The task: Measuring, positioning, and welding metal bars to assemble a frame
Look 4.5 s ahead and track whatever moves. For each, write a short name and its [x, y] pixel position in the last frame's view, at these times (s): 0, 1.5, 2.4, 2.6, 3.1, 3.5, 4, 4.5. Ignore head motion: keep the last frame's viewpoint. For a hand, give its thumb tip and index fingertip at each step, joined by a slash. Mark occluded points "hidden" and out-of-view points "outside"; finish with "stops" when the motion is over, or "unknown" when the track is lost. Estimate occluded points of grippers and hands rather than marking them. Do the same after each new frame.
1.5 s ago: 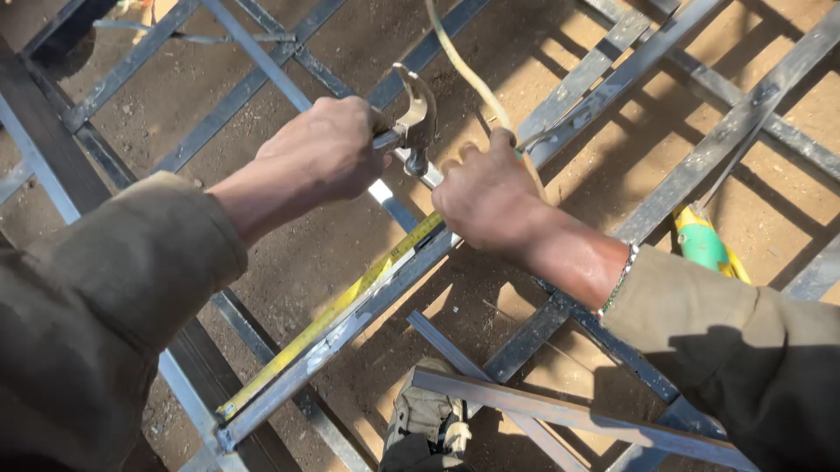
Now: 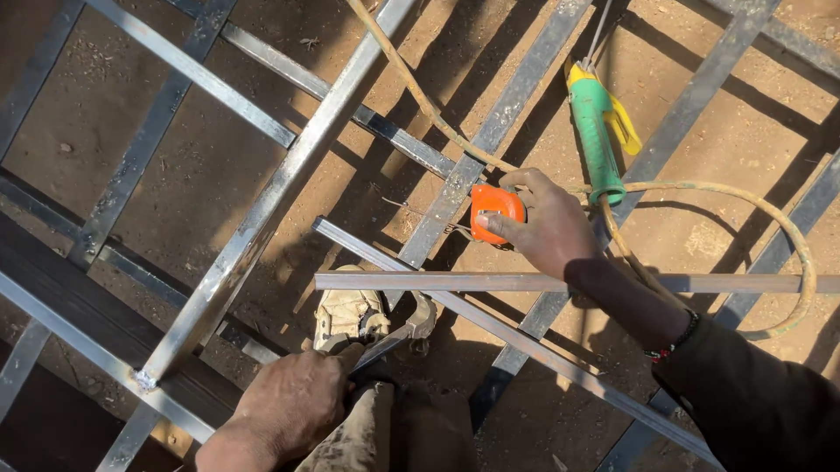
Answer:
green and yellow electrode holder: [597, 131] [591, 127] [773, 170] [732, 133] [715, 111] [721, 116] [549, 253] [520, 235]
thin bent filler rod: [423, 214] [376, 132] [291, 4] [238, 136] [226, 201] [245, 198] [239, 185] [242, 187]
left hand: [339, 386]/[343, 380] [394, 185]/[405, 179] [274, 149]/[278, 106] [215, 230]/[206, 177] [208, 261]/[231, 265] [221, 243]/[236, 236] [215, 226]/[224, 217] [222, 230]/[232, 219]
right hand: [481, 223]/[500, 189] [570, 155]/[611, 117] [723, 199]/[720, 180] [686, 164]/[703, 100] [643, 69]/[671, 95] [659, 64]/[678, 76] [475, 285]/[487, 257] [446, 264]/[456, 258]

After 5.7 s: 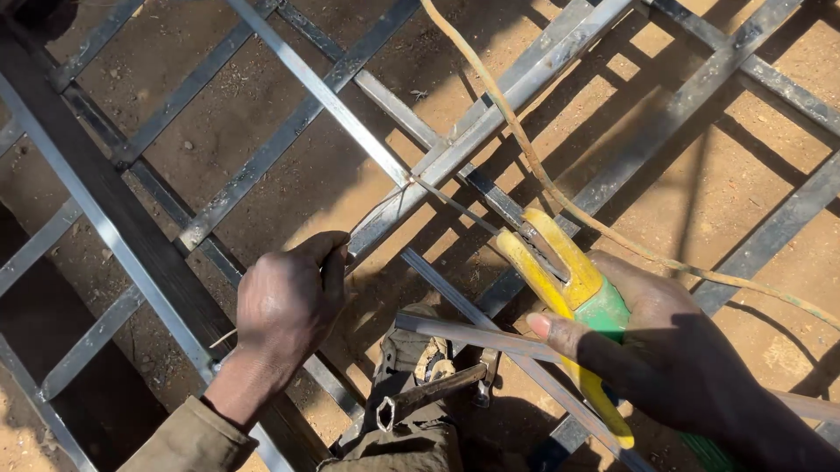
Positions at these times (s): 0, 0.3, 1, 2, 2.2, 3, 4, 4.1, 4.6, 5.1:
green and yellow electrode holder: [595, 308] [594, 307] [588, 311] [584, 315] [591, 314] [584, 317] [585, 314] [583, 316] [576, 318] [585, 313]
left hand: [338, 252]/[342, 256] [340, 249]/[340, 251] [332, 257]/[330, 273] [319, 272]/[334, 274] [322, 267]/[337, 267] [324, 265]/[339, 266] [323, 264]/[340, 257] [327, 258]/[335, 264] [325, 257]/[329, 272] [342, 244]/[349, 251]
right hand: [535, 321]/[537, 297] [539, 326]/[568, 332] [534, 328]/[535, 310] [529, 330]/[520, 276] [533, 328]/[524, 290] [531, 331]/[518, 261] [531, 332]/[523, 283] [526, 330]/[522, 281] [521, 335]/[513, 288] [532, 330]/[541, 322]

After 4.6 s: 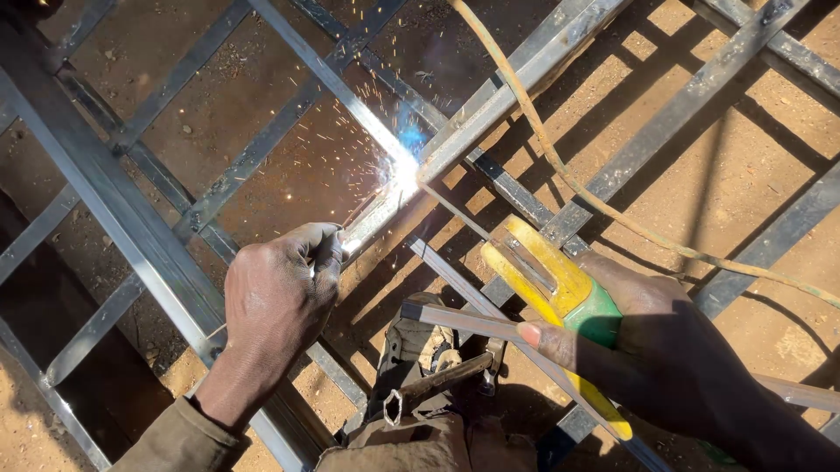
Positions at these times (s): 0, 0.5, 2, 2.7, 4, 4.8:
left hand: [327, 246]/[331, 260] [344, 232]/[351, 239] [348, 230]/[351, 228] [341, 229]/[346, 234] [339, 240]/[345, 242] [341, 245]/[351, 247]
right hand: [531, 327]/[523, 278] [542, 322]/[551, 313] [536, 318]/[542, 299] [534, 319]/[529, 259] [522, 331]/[519, 278] [521, 331]/[523, 282]

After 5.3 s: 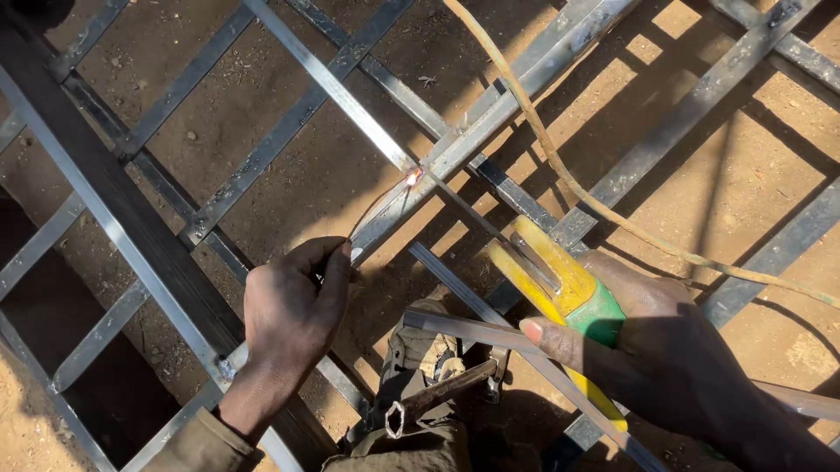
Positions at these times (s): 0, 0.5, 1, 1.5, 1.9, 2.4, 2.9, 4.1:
green and yellow electrode holder: [591, 311] [589, 310] [585, 313] [579, 315] [578, 321] [573, 319] [586, 307] hidden
thin bent filler rod: [365, 214] [363, 218] [363, 213] [362, 214] [361, 212] [360, 214] [357, 214] [327, 166]
left hand: [341, 249]/[355, 255] [345, 247]/[354, 257] [342, 247]/[349, 249] [343, 245]/[351, 255] [339, 247]/[348, 247] [338, 249]/[347, 259] [338, 245]/[348, 252] [317, 224]/[330, 212]
right hand: [536, 327]/[533, 253] [536, 326]/[532, 267] [525, 327]/[535, 284] [521, 333]/[515, 254] [521, 340]/[527, 294] [512, 335]/[512, 276] [533, 323]/[535, 285] unknown

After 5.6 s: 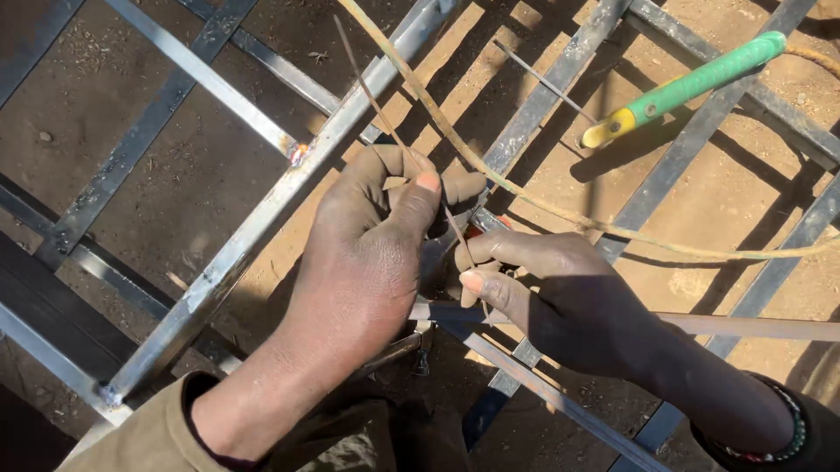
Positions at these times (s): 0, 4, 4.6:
loose square steel bar: [551, 396] [483, 319] [481, 313]
left hand: [429, 179]/[433, 192] [446, 258]/[453, 265] [443, 250]/[454, 257]

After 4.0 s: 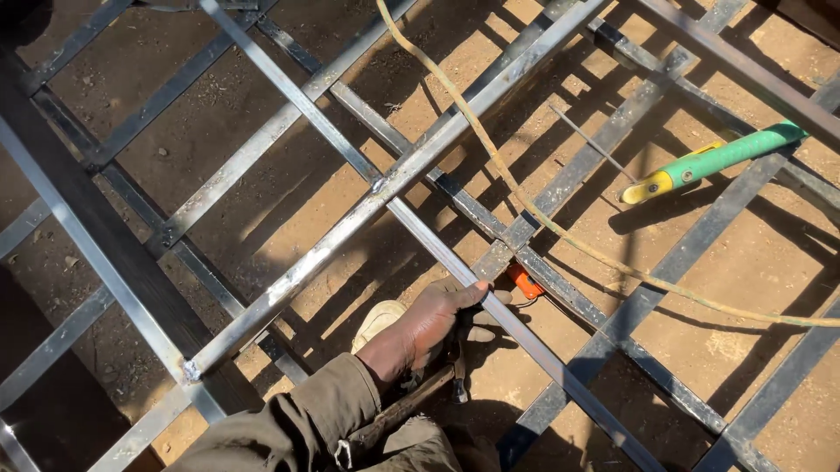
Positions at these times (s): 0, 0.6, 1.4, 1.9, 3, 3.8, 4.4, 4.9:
orange tape measure: [526, 281] [526, 281] [526, 281] [526, 281] [562, 293] [486, 259] [663, 153] [549, 194]
loose square steel bar: [525, 337] [522, 332] [531, 344] [523, 334] [508, 326] [504, 320] [511, 328] [514, 332]
left hand: [493, 283]/[497, 292] [490, 277]/[497, 286] [472, 271]/[488, 281] [477, 269]/[489, 280] [476, 275]/[487, 284] [471, 265]/[480, 269] [480, 260]/[483, 270] [479, 260]/[484, 264]

